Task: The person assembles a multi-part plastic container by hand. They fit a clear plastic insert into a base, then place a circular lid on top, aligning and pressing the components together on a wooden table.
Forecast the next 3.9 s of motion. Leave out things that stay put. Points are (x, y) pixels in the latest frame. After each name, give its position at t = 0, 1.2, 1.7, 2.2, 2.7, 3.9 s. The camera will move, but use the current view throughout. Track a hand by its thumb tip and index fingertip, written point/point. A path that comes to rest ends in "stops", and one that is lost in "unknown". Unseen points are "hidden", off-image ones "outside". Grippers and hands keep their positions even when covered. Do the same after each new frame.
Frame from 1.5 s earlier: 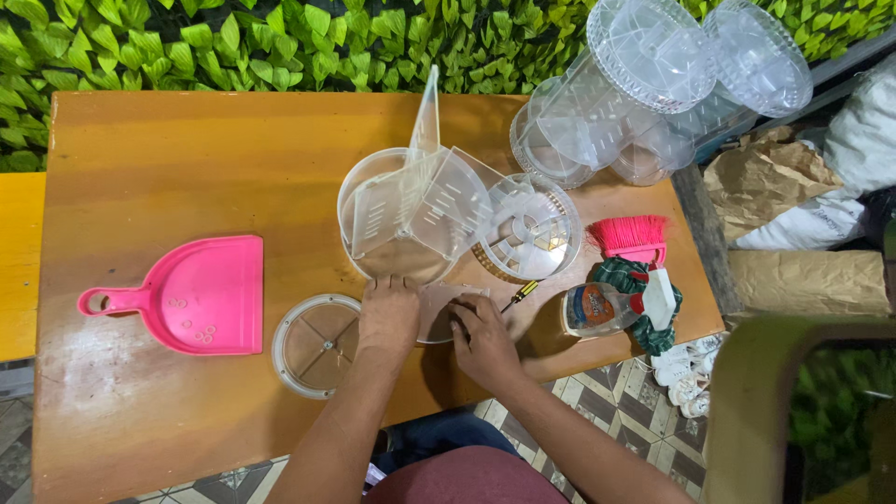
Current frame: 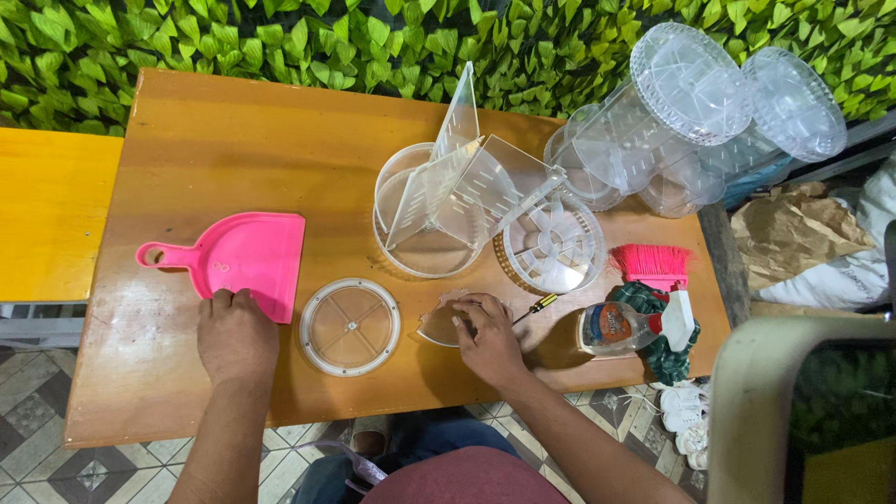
clear fan-shaped plastic tray insert: (448, 321) (454, 319) (464, 309) (483, 261) (485, 255) (450, 249)
left hand: (249, 304)/(245, 303) (303, 289)/(294, 293) (394, 290)/(385, 290) (380, 267)/(375, 269) (374, 243)/(367, 244) (386, 235)/(383, 222)
right hand: (458, 323)/(456, 307) (461, 329)/(494, 279) (490, 297)/(486, 286) (527, 260)/(523, 258) (532, 250)/(519, 248) (490, 246)/(481, 247)

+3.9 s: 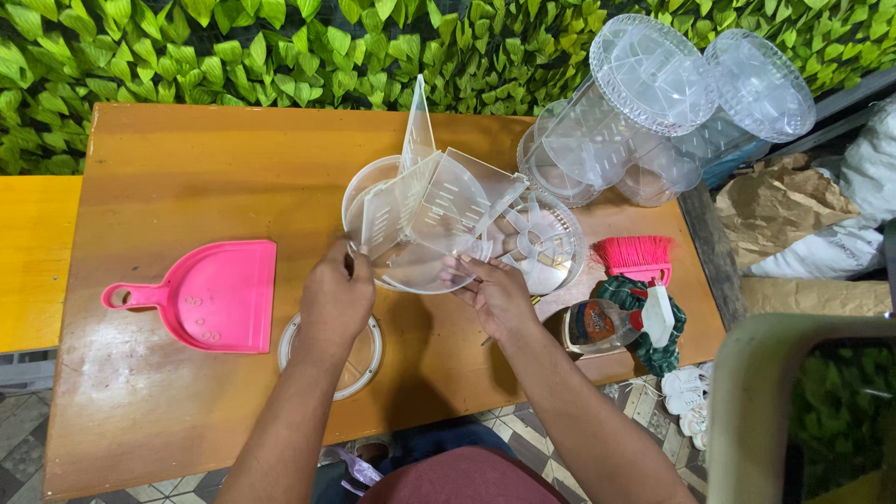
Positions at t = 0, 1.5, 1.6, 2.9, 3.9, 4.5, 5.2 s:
clear fan-shaped plastic tray insert: (427, 262) (424, 249) (424, 249) (447, 274) (436, 255) (431, 256) (443, 262)
left hand: (357, 255)/(354, 242) (368, 252)/(363, 253) (368, 254)/(363, 255) (375, 264)/(368, 257) (388, 255)/(379, 258) (362, 217)/(344, 184) (464, 171)/(465, 173)
right hand: (467, 256)/(459, 257) (462, 247)/(454, 247) (462, 247)/(454, 246) (473, 258)/(469, 246) (463, 246)/(465, 228) stops

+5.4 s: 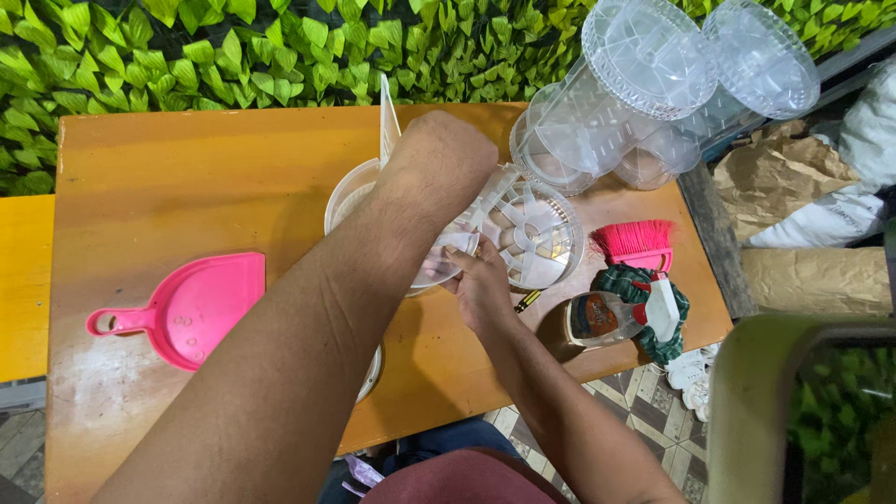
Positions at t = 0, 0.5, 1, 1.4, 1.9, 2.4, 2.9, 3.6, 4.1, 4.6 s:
clear fan-shaped plastic tray insert: (437, 262) (439, 257) (437, 264) (412, 254) (414, 256) (417, 257) (417, 258) (416, 258) (424, 259) (427, 263)
left hand: (450, 176)/(450, 175) (452, 177)/(451, 174) (452, 195)/(453, 184) (302, 244)/(292, 210) (354, 264)/(358, 256) (355, 278)/(361, 266) (357, 280)/(356, 276) (361, 280)/(366, 274) (378, 288)/(367, 296) (381, 293)/(371, 288)

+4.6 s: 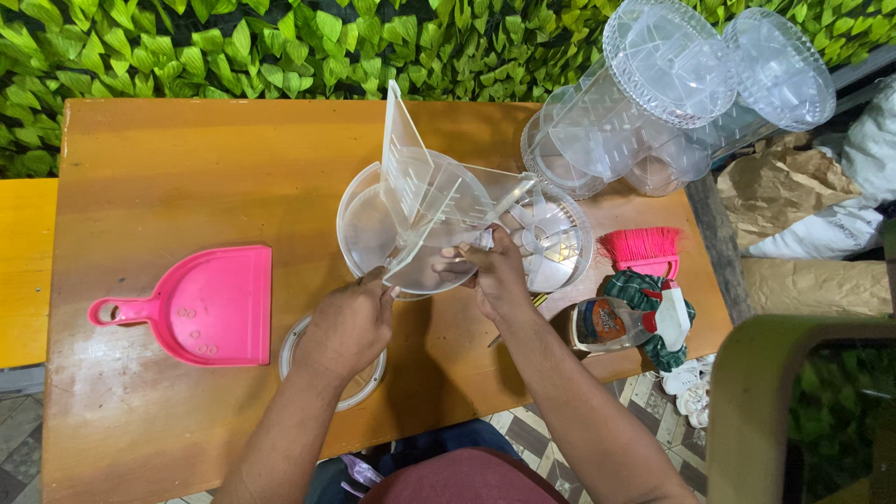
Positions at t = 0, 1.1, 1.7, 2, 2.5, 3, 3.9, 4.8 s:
left hand: (391, 291)/(380, 286) (408, 298)/(400, 287) (391, 267)/(403, 247) (396, 258)/(398, 235) (404, 240)/(401, 235) (396, 243)/(399, 232) (403, 230)/(400, 226) (406, 233)/(410, 228)

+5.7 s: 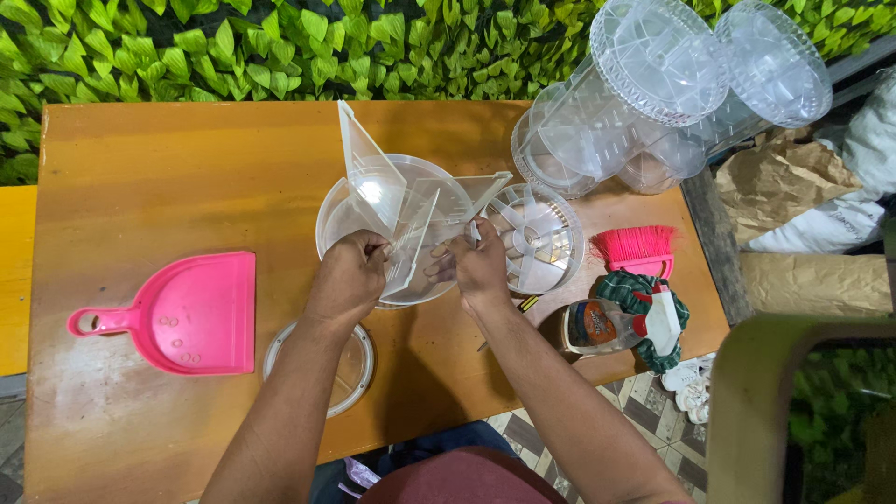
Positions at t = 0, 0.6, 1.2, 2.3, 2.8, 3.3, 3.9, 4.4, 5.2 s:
clear plastic organizer base with upright dividers: (396, 224) (397, 222) (398, 223) (413, 218) (405, 217) (406, 221) (411, 218) (406, 218) (416, 218)
clear fan-shaped plastic tray insert: (426, 269) (427, 268) (424, 269) (452, 252) (447, 249) (447, 251) (449, 248) (443, 252) (455, 247)
left hand: (383, 252)/(384, 250) (380, 256)/(381, 252) (389, 248)/(390, 257) (367, 266)/(371, 269) (334, 256)/(312, 246) (374, 283)/(354, 257) (338, 279)/(305, 257) (340, 270)/(351, 273) (355, 284)/(360, 286)
right hand: (450, 239)/(454, 221) (452, 241)/(455, 219) (452, 243)/(455, 217) (460, 244)/(460, 222) (456, 238)/(457, 222) (462, 237)/(464, 200) (460, 228)/(463, 196) (470, 233)/(461, 211) (470, 284)/(452, 285)

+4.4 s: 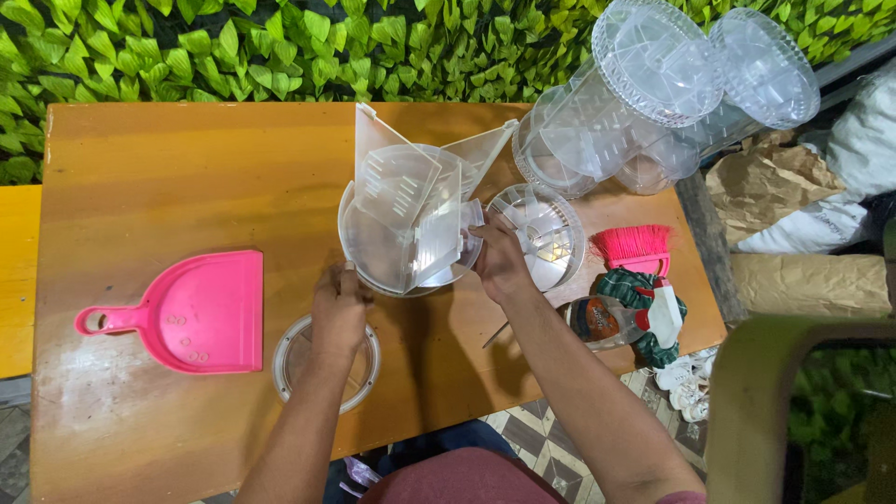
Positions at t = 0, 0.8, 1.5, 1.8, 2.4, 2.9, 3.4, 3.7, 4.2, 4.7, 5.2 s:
clear plastic organizer base with upright dividers: (412, 214) (421, 214) (421, 212) (422, 211) (422, 211) (419, 212) (414, 224) (405, 234) stops
clear fan-shaped plastic tray insert: (448, 248) (459, 243) (458, 239) (458, 238) (458, 238) (458, 237) (444, 259) (430, 276) (429, 279) (423, 280) (420, 279)
left hand: (348, 265)/(358, 269) (364, 278)/(367, 281) (214, 350)/(205, 346) (211, 350)/(210, 348) (210, 353)/(193, 357) (203, 364)/(190, 361) (283, 336)/(273, 320) (326, 335)/(326, 327) (376, 350)/(378, 341) (383, 337)/(386, 328) (364, 314)/(366, 310)
right hand: (476, 228)/(466, 207) (474, 280)/(456, 281) (464, 284)/(453, 282) (464, 284)/(455, 281) (459, 286)/(453, 283) (482, 261)/(476, 255) (449, 304)/(453, 300) (425, 321)/(426, 311) (500, 260)/(492, 258) (468, 200)/(460, 193) (475, 233)/(456, 237)

